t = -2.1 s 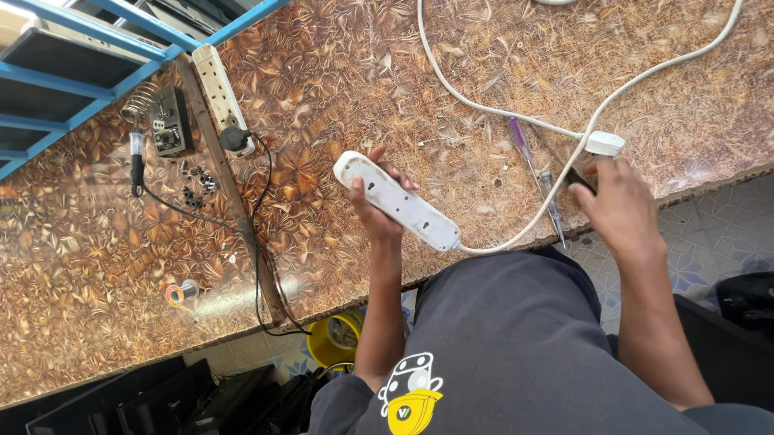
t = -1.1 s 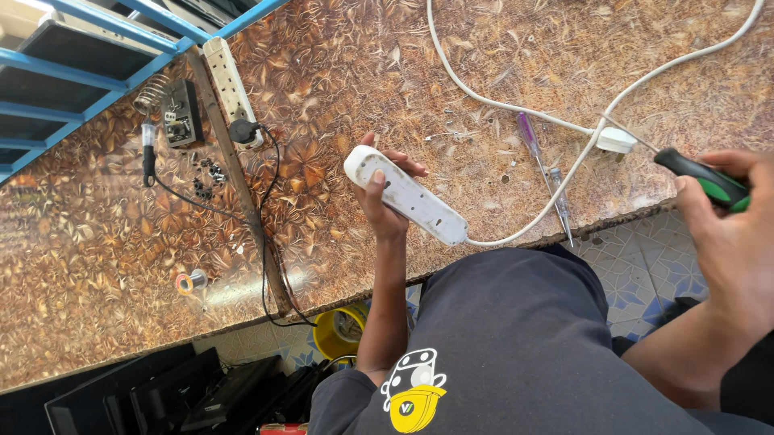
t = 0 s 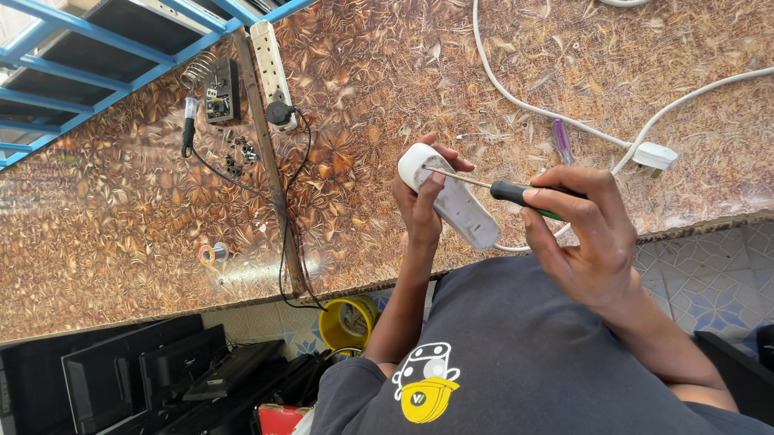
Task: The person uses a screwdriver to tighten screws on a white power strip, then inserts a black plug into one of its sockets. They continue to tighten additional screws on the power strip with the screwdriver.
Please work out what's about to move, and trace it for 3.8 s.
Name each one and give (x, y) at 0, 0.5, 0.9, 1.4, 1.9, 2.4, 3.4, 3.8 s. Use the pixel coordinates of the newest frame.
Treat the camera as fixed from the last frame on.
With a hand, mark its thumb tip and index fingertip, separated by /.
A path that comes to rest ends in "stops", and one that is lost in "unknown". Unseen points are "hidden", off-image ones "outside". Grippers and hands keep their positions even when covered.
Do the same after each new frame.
white power strip with cord: (450, 197) (450, 198) (453, 201) (456, 200) (458, 198) (455, 200) (451, 197) (479, 212)
green and black screwdriver: (504, 191) (505, 190) (498, 179) (502, 178) (510, 170) (501, 174) (506, 168) (558, 194)
left hand: (442, 174)/(436, 137) (444, 174)/(436, 139) (444, 170)/(434, 137) (451, 165)/(438, 135) (454, 163)/(444, 134) (450, 164)/(438, 135) (449, 163)/(435, 134) (475, 174)/(467, 144)
right hand: (528, 207)/(535, 192) (526, 201)/(539, 185) (514, 204)/(514, 164) (518, 194)/(521, 171) (520, 181)/(525, 151) (518, 198)/(510, 172) (529, 183)/(526, 165) (571, 209)/(563, 200)

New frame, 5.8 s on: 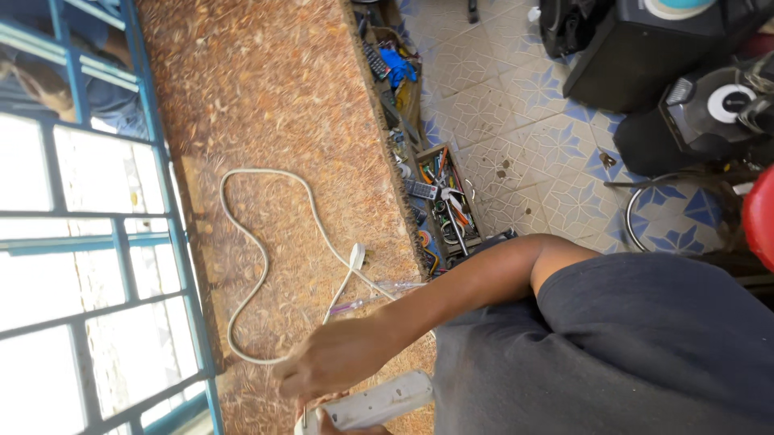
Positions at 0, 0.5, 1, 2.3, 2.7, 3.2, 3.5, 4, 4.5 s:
white power strip with cord: hidden (350, 421) (352, 416) outside outside outside outside outside outside
green and black screwdriver: hidden (296, 409) (286, 338) (330, 307) (329, 308) (314, 364) (329, 402) (334, 419) (330, 408)
right hand: (300, 400)/(309, 387) (301, 411)/(303, 406) (281, 328)/(282, 324) (339, 313)/(335, 298) (338, 315)/(337, 300) (326, 377)/(323, 371) (343, 419)/(336, 420) outside/(339, 432) (339, 428)/(338, 421)

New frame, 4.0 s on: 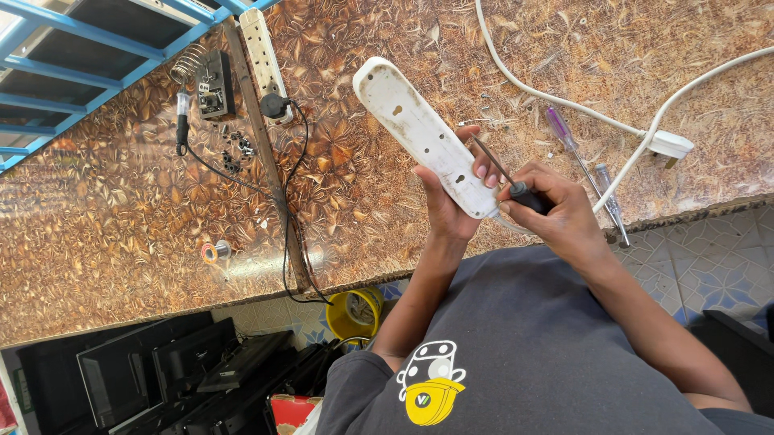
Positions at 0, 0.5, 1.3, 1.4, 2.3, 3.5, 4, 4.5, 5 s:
white power strip with cord: (424, 138) (426, 138) (405, 137) (405, 137) (421, 133) stops
green and black screwdriver: (516, 190) (527, 180) (558, 200) (559, 198) (557, 204) (549, 197) (544, 199) (549, 195) (547, 193)
left hand: (411, 171)/(474, 127) (408, 171)/(474, 124) (412, 165)/(449, 117) (413, 164)/(449, 118) (450, 168)/(473, 121) (440, 161)/(461, 122) stops
right hand: (497, 204)/(499, 196) (505, 196)/(506, 189) (579, 208)/(598, 199) (580, 207)/(597, 199) (556, 198)/(583, 194) (554, 214)/(567, 182) (578, 222)/(550, 186) (566, 201)/(569, 184) (546, 224)/(556, 174)

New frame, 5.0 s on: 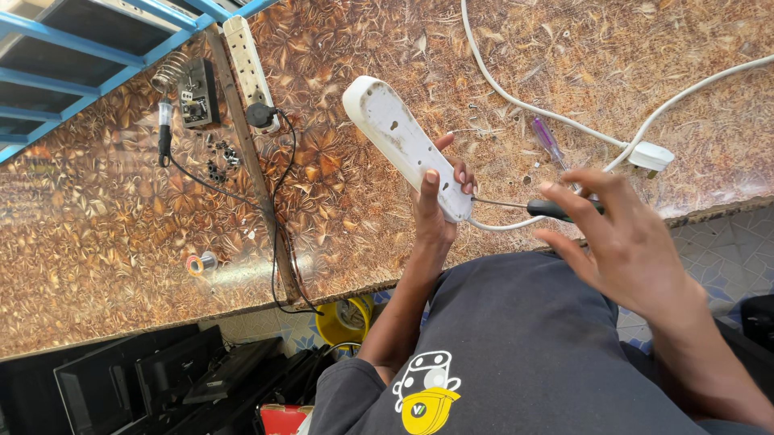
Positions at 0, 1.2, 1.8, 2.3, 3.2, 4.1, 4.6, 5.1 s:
white power strip with cord: (406, 147) (405, 156) (396, 179) (406, 180) (374, 169) (357, 190) (369, 206) (379, 184)
green and black screwdriver: (538, 208) (530, 211) (514, 228) (519, 224) (551, 199) (536, 83) (533, 89) (499, 206)
left hand: (435, 174)/(450, 138) (430, 178)/(446, 145) (420, 195)/(430, 167) (428, 195)/(438, 168) (397, 188)/(409, 151) (363, 209)/(390, 165) (370, 218)/(398, 181) (373, 208)/(410, 157)
right hand: (537, 237)/(547, 189) (536, 240)/(540, 196) (530, 234)/(523, 220) (535, 226)/(531, 218) (548, 205)/(569, 191) (493, 98)/(492, 90) (479, 100)/(495, 89) (472, 216)/(464, 208)

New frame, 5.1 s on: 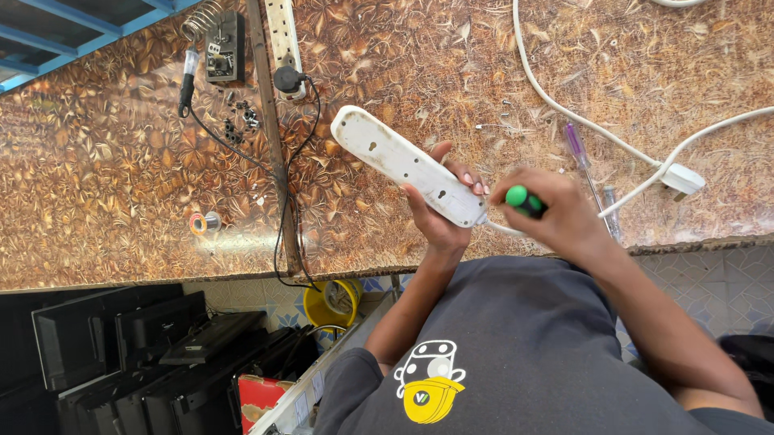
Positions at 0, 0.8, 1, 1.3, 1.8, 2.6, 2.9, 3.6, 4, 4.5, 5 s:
white power strip with cord: (408, 166) (405, 167) (405, 166) (414, 163) (412, 163) (416, 157) (423, 154) (422, 161) (419, 162) (427, 165) (434, 170)
green and black screwdriver: (530, 204) (501, 226) (502, 223) (556, 232) (538, 238) (531, 238) (536, 231) (535, 240) stops
left hand: (399, 188)/(444, 143) (405, 187)/(444, 140) (404, 186)/(445, 140) (405, 180)/(449, 139) (415, 182)/(454, 144) (430, 176)/(460, 145) (442, 173)/(468, 154) (444, 178)/(463, 161) (441, 180)/(462, 161) (451, 182)/(468, 164) (455, 184)/(470, 171)
right hand: (500, 210)/(494, 201) (478, 224)/(473, 222) (478, 223)/(476, 217) (538, 231)/(522, 214) (556, 248)/(584, 228) (532, 254)/(538, 234) (551, 247)/(550, 221) (576, 271)/(549, 223) (571, 252)/(564, 214) (562, 243)/(557, 219) (545, 247)/(553, 224)

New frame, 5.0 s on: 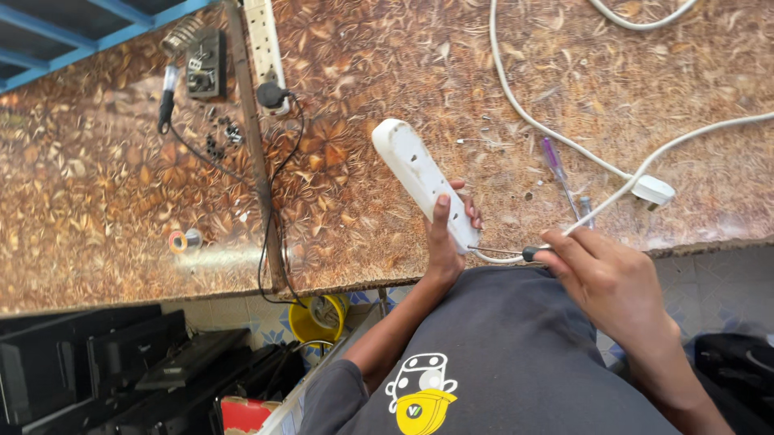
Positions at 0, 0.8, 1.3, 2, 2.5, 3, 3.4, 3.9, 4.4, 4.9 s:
white power strip with cord: (426, 185) (430, 185) (429, 183) (432, 177) (436, 169) (426, 162) (415, 160) (420, 160) (424, 159) (434, 155)
green and black screwdriver: (530, 254) (539, 257) (546, 259) (545, 258) (535, 259) (526, 260) (521, 260) (553, 279) (535, 273) (525, 272)
left hand: (447, 198)/(460, 186) (449, 197)/(466, 183) (450, 196)/(465, 180) (454, 192)/(467, 176) (460, 192)/(472, 175) (452, 189)/(465, 172) (441, 189)/(459, 168) (421, 182)/(466, 163) (424, 182)/(471, 161) (455, 190)/(485, 165)
right hand: (536, 260)/(543, 237) (552, 266)/(551, 251) (559, 288)/(547, 255) (564, 269)/(553, 253) (551, 273)/(547, 258) (536, 288)/(547, 260) (537, 288)/(551, 263) (559, 303)/(598, 287) (539, 294)/(571, 279) (532, 296)/(543, 284)

